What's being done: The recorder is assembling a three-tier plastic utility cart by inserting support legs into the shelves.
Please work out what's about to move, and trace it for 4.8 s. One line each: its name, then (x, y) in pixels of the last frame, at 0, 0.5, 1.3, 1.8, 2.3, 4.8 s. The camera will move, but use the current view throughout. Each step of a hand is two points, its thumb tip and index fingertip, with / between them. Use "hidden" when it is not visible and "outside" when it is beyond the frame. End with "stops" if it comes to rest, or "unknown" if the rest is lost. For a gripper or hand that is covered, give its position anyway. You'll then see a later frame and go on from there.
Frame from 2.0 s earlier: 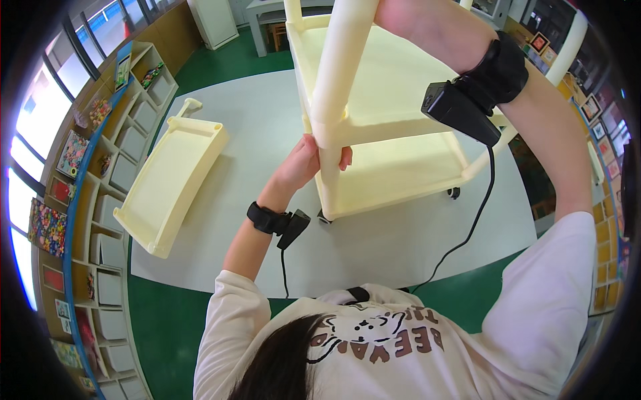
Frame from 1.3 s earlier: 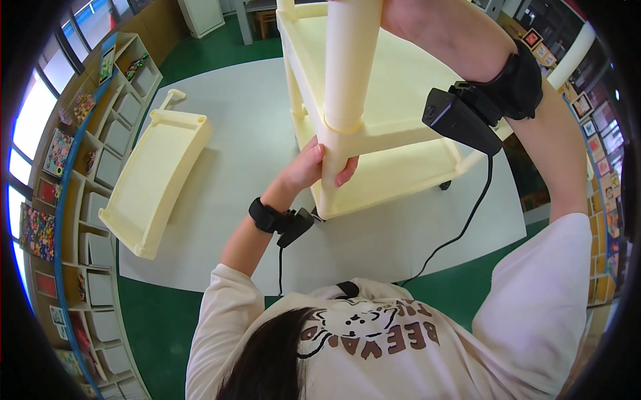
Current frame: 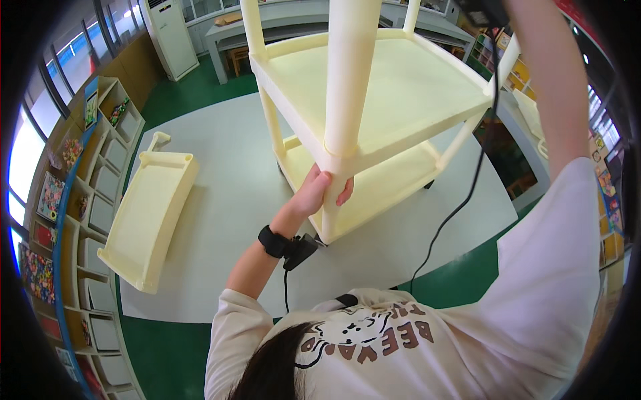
cream wheeled cart frame: (373, 140) (378, 141) (364, 137) (366, 132) (357, 124) (371, 133)
cream tubular support leg: (351, 65) (358, 67) hidden hidden hidden (347, 128)
left hand: (329, 168)/(354, 168) (323, 174)/(351, 166) (326, 156)/(341, 175) (327, 147)/(341, 168) (329, 143)/(342, 163) (344, 146)/(350, 172)

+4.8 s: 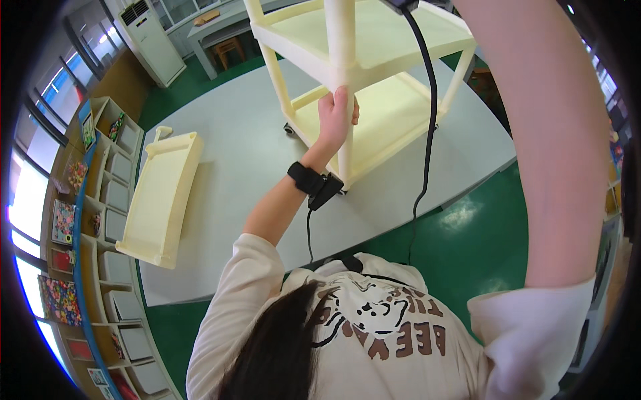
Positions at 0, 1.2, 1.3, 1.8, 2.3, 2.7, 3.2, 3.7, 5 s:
cream wheeled cart frame: (366, 80) (356, 82) (365, 86) (361, 82) (370, 75) (360, 68) stops
cream tubular support leg: (340, 30) outside outside outside outside stops
left hand: (342, 81)/(353, 106) (330, 95)/(342, 113) (336, 97)/(348, 116) (306, 93)/(331, 103) (290, 83)/(319, 100) (290, 108)/(298, 109) (227, 225)/(224, 225) (183, 212)/(162, 198) (186, 218)/(178, 212)

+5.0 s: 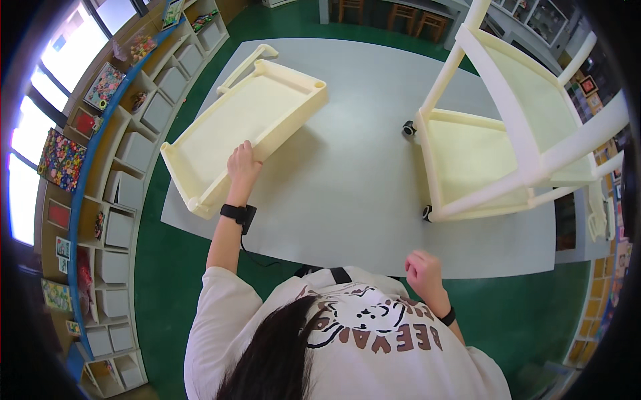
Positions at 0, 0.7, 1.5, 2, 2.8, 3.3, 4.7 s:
cream plastic shelf tray: (243, 128) (270, 149) (291, 170) (292, 160) (294, 142) (290, 135) (298, 129)
small cream cap with hook: hidden hidden hidden hidden (239, 170) (239, 170) (248, 191)
left hand: (254, 158)/(248, 149) (274, 199)/(267, 186) (292, 225)/(290, 212) (276, 195)/(274, 174) (263, 144)/(267, 112) (230, 168)/(223, 156) (248, 192)/(251, 185)
right hand: (412, 263)/(412, 265) (395, 256)/(393, 254) (374, 204)/(367, 185) (367, 189)/(362, 169) (360, 150)/(358, 121) (349, 170)/(351, 149) (361, 178)/(358, 168)

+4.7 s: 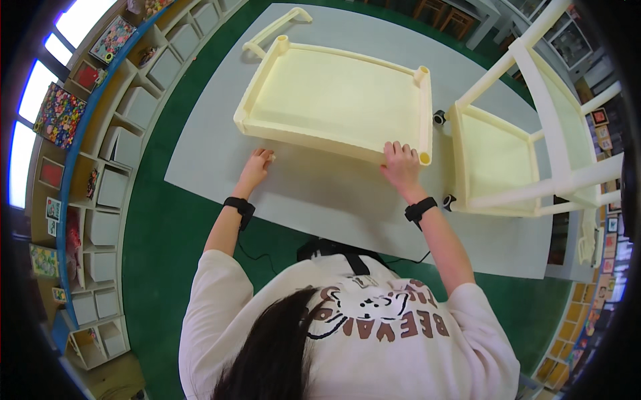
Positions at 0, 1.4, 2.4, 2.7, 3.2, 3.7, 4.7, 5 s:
cream plastic shelf tray: (335, 100) (358, 109) (353, 108) (353, 107) (354, 107) (354, 107) (350, 106) (347, 106)
small cream cap with hook: (269, 157) (417, 169) (413, 163) (412, 163) (412, 158) (410, 159) stops
left hand: (268, 158)/(273, 151) (398, 173)/(417, 150) (391, 167)/(415, 160) (390, 167)/(414, 158) (391, 166)/(415, 152) (390, 166)/(413, 154) (371, 168)/(387, 151) (336, 163)/(347, 141)
right hand: (391, 160)/(390, 149) (419, 179)/(421, 165) (411, 169)/(420, 157) (414, 159)/(405, 167) (414, 157)/(405, 161) (413, 157)/(404, 159) (414, 162)/(412, 154) (403, 174)/(413, 150)

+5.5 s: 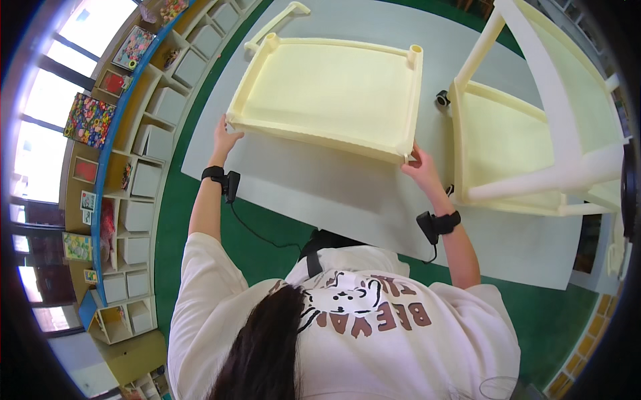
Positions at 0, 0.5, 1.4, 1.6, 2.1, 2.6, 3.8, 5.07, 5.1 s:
cream plastic shelf tray: (329, 95) (342, 93) (342, 96) (342, 96) (339, 96) (340, 97) stops
small cream cap with hook: (405, 151) (413, 158) (409, 163) (408, 164) (405, 162) (403, 164) (385, 170) (343, 180) (343, 180)
small cream cap with hook: (232, 118) (239, 113) (235, 110) (234, 108) (231, 107) (233, 108) (234, 101) (234, 77) (234, 77)
left hand: (241, 131)/(225, 113) (249, 119)/(245, 110) (243, 118)/(242, 104) (243, 113)/(242, 100) (244, 101)/(249, 105) (246, 100)/(256, 105) (242, 94)/(257, 104) (233, 80)/(238, 89) (229, 77)/(234, 86)
right hand: (403, 164)/(412, 134) (423, 174)/(427, 153) (427, 182)/(432, 167) (426, 182)/(431, 168) (423, 183)/(427, 167) (422, 183)/(427, 167) (403, 191)/(415, 169) (377, 225)/(383, 195) (380, 227)/(385, 199)

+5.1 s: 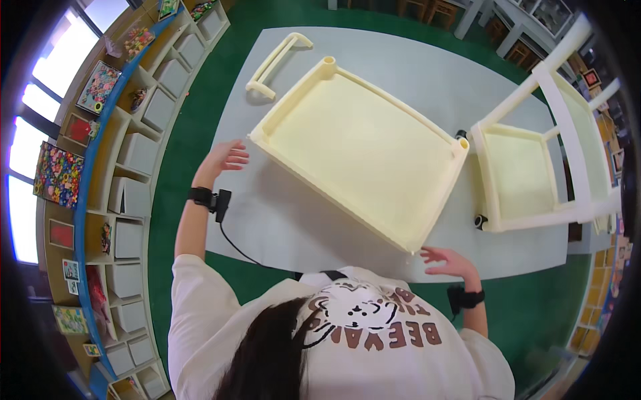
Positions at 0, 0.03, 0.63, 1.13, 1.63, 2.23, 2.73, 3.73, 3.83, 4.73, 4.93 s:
cream curved cart handle: (274, 63) (274, 63) (274, 63) (276, 63) (246, 66) (291, 29) (394, 121) (439, 143) (460, 129) (498, 153) (500, 160)
small cream cap with hook: (413, 247) (413, 247) (413, 247) (413, 247) (413, 247) (413, 247) (413, 247) (413, 247) (413, 247) (394, 246) (349, 252)
small cream cap with hook: (255, 136) (255, 136) (255, 136) (255, 136) (255, 136) (255, 136) (255, 136) (255, 136) (255, 136) (255, 120) (260, 99)
left hand: (241, 135)/(244, 144) (236, 132)/(239, 141) (252, 95)/(244, 85) (259, 84)/(257, 83) (214, 93)/(212, 90) (208, 71)/(203, 68) (292, 116)/(289, 111) (314, 178)/(272, 148) (306, 177)/(267, 165) (320, 172)/(318, 173) (301, 163)/(304, 159)
right hand: (426, 271)/(422, 242) (428, 271)/(423, 245) (464, 281)/(465, 261) (473, 279)/(476, 266) (484, 269)/(489, 248) (496, 198)/(514, 143) (480, 168)/(492, 103) (473, 176)/(481, 168) (486, 171)/(493, 167) (504, 187)/(509, 182) (507, 190)/(511, 186)

